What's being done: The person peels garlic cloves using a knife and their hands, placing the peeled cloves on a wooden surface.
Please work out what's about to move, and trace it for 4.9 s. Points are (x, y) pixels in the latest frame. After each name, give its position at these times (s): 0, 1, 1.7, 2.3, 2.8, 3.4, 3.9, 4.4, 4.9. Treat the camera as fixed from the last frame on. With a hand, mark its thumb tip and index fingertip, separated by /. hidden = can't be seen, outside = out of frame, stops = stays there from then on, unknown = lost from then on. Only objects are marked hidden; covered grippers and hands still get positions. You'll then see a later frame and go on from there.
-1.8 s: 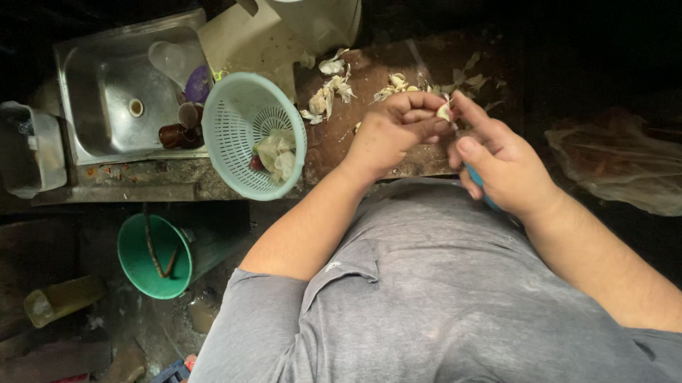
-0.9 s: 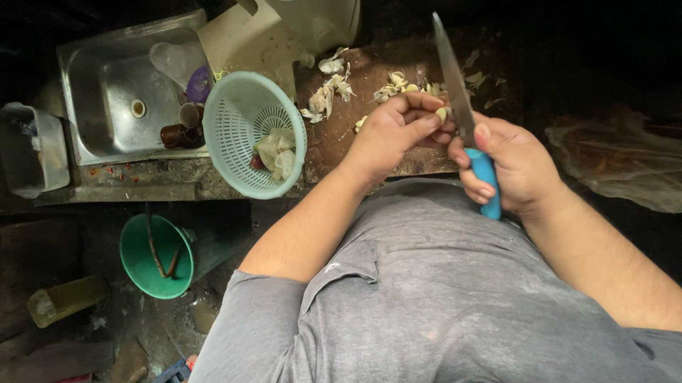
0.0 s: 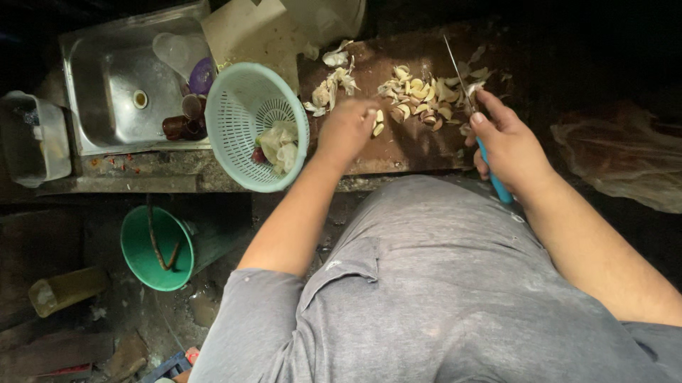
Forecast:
blue-handled kitchen knife: (474, 115) (489, 111) (485, 109) (485, 105) (484, 106) (479, 109) (488, 100) (457, 107) (454, 110)
garlic clove: hidden hidden hidden hidden hidden (399, 106) (390, 75) (444, 95) (446, 100)
left hand: (375, 112)/(377, 106) (386, 79)/(391, 66) (394, 85)/(396, 80) (405, 84)/(396, 87) (413, 87)/(410, 76) (400, 108)/(390, 110) (387, 73)/(384, 73) (433, 102)/(433, 93) (441, 102)/(442, 95)
right hand: (471, 117)/(474, 92) (489, 107)/(483, 97) (485, 107)/(480, 97) (486, 106)/(480, 95) (485, 109)/(480, 96) (481, 111)/(475, 99) (489, 104)/(482, 88) (463, 123)/(451, 91) (462, 126)/(450, 96)

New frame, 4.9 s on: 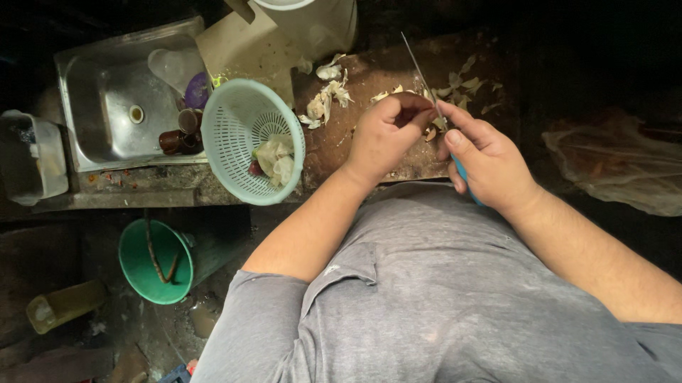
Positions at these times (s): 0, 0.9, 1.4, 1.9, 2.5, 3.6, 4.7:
blue-handled kitchen knife: (443, 121) (439, 125) (456, 112) (453, 113) (445, 110) (442, 124) (442, 127)
garlic clove: (435, 112) (435, 118) (435, 118) (435, 111) (419, 99) (426, 105) (428, 104)
left hand: (430, 114)/(431, 107) (431, 129)/(431, 124) (425, 126)/(425, 115) (434, 125)/(431, 107) (414, 101)/(427, 87) (420, 111)/(432, 92) (425, 110)/(430, 94)
right hand: (451, 136)/(439, 107) (453, 152)/(436, 116) (481, 124)/(439, 123) (469, 130)/(442, 104) (454, 137)/(468, 81) (450, 143)/(435, 107) (451, 146)/(441, 101)

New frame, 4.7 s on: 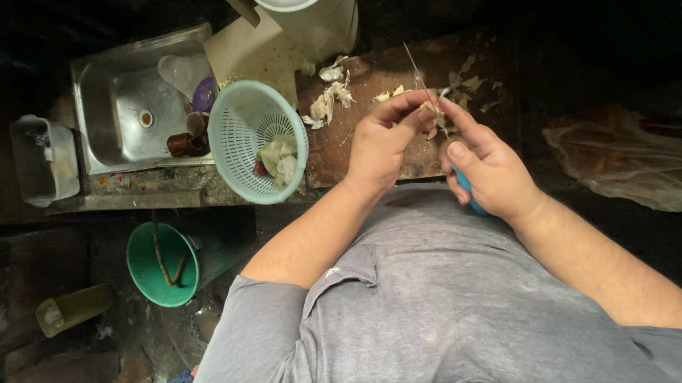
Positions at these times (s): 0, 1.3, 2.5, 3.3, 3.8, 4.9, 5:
blue-handled kitchen knife: (442, 129) (464, 106) (470, 123) (494, 116) (494, 113) (479, 106) (474, 106)
garlic clove: (428, 106) (400, 100) hidden hidden hidden hidden hidden
left hand: (426, 112)/(430, 97) (399, 107)/(403, 88) (383, 108)/(385, 95) (360, 85)/(361, 73) (412, 117)/(411, 111) (418, 105)/(423, 92) (423, 105)/(429, 92)
right hand: (451, 148)/(441, 103) (471, 125)/(459, 92) (470, 119)/(462, 110) (494, 109)/(485, 108) (494, 108)/(485, 110) (482, 119)/(477, 97) (477, 123)/(474, 95)

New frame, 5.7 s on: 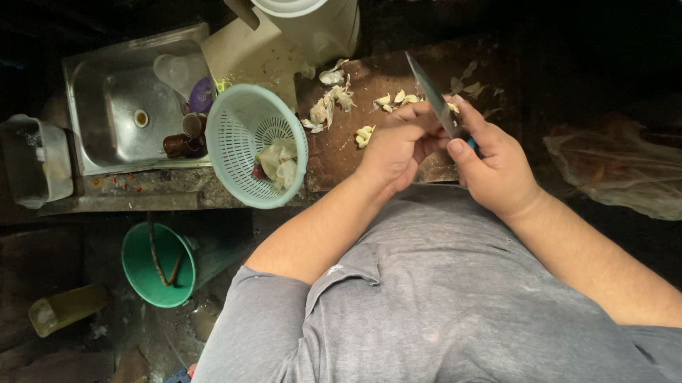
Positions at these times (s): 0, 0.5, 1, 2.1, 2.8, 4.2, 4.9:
blue-handled kitchen knife: (448, 120) (455, 118) (458, 121) (471, 112) (444, 129) (456, 128) (462, 122)
garlic clove: (451, 109) (454, 109) (454, 116) (443, 120) (439, 114) (442, 116) (444, 120)
left hand: (435, 116)/(447, 108) (442, 117)/(449, 106) (442, 122)/(453, 112) (439, 134)/(450, 104) (437, 118)/(441, 102) (435, 124)/(432, 109) (430, 111)/(442, 110)
right hand: (450, 146)/(449, 98) (460, 145)/(456, 102) (467, 146)/(456, 111) (481, 128)/(456, 101) (459, 155)/(460, 101) (469, 142)/(450, 116) (479, 131)/(451, 106)

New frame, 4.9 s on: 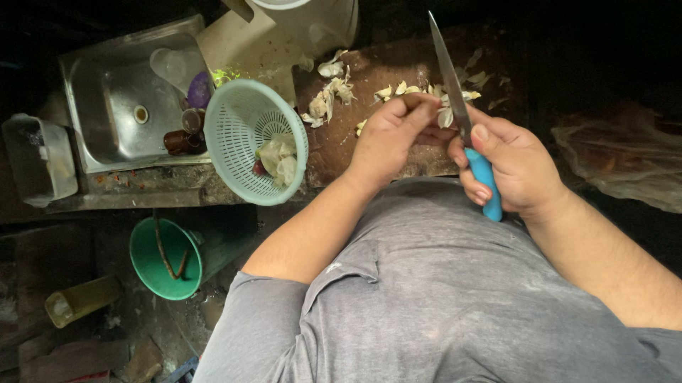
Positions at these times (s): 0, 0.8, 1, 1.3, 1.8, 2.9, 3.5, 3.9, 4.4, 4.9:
blue-handled kitchen knife: (461, 117) (484, 117) (487, 119) (487, 118) (480, 115) (442, 120) (442, 128) (449, 117) (456, 116) (457, 112)
garlic clove: (443, 115) (377, 126) hidden hidden hidden hidden hidden hidden hidden hidden
garlic clove: hidden hidden hidden hidden (415, 109) (443, 107) (436, 116) (435, 114) (430, 119) (430, 103)
left hand: (429, 106)/(441, 104) (371, 121)/(373, 114) (375, 121)/(374, 109) (414, 119)/(418, 107) (412, 113)/(415, 103) (428, 110)/(441, 108) (424, 118)/(432, 115) (428, 124)/(426, 116) (419, 117)/(429, 108) (431, 106)/(439, 94)
right hand: (479, 126)/(450, 100) (486, 110)/(473, 124) (489, 107)/(478, 125) (488, 107)/(473, 114) (483, 115)/(474, 103) (453, 148)/(446, 102) (456, 149)/(440, 115) (468, 124)/(432, 112) (476, 112)/(435, 139) (473, 119)/(439, 105)

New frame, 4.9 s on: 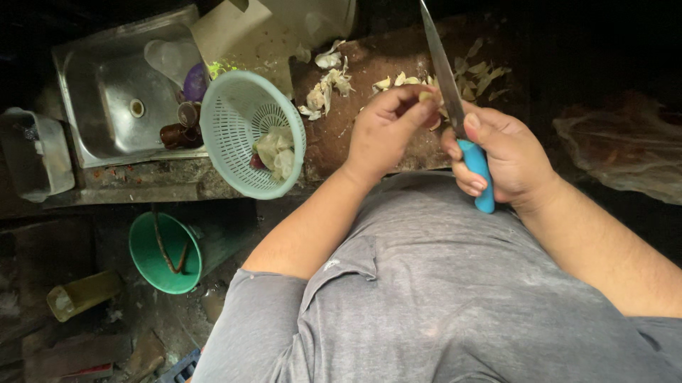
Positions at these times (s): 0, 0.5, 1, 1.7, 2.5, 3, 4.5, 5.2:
blue-handled kitchen knife: (455, 107) (463, 105) (445, 112) (447, 110) (448, 114) (451, 109) (464, 104) (466, 98)
left hand: (429, 101)/(437, 88) (416, 98)/(426, 89) (419, 93)/(427, 81) (434, 110)/(432, 97) (433, 108)/(432, 99) (429, 115)/(432, 103) (421, 108)/(428, 90) (415, 108)/(421, 86)
right hand: (471, 115)/(436, 99) (473, 110)/(453, 85) (452, 133)/(445, 88) (459, 128)/(440, 93) (457, 132)/(441, 94) (468, 124)/(439, 99) (479, 111)/(450, 89) (466, 110)/(466, 76)

